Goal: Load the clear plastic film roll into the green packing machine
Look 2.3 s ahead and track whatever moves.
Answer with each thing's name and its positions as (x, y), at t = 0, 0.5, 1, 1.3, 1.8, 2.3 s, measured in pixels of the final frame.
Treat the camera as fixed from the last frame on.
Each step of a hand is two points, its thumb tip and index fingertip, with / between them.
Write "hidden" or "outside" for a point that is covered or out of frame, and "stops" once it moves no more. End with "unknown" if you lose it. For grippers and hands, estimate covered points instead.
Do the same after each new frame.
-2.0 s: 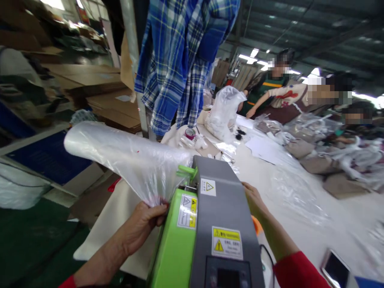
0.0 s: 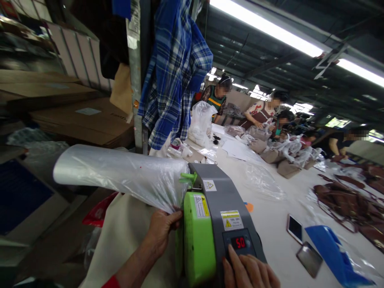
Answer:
clear plastic film roll: (129, 174) (128, 173) (128, 174) (130, 179) (132, 185) (126, 185)
left hand: (184, 212)/(182, 213) (184, 213)/(184, 212) (183, 218)/(183, 216) (184, 239)/(182, 235) (186, 274)/(184, 268) (184, 271)/(181, 273)

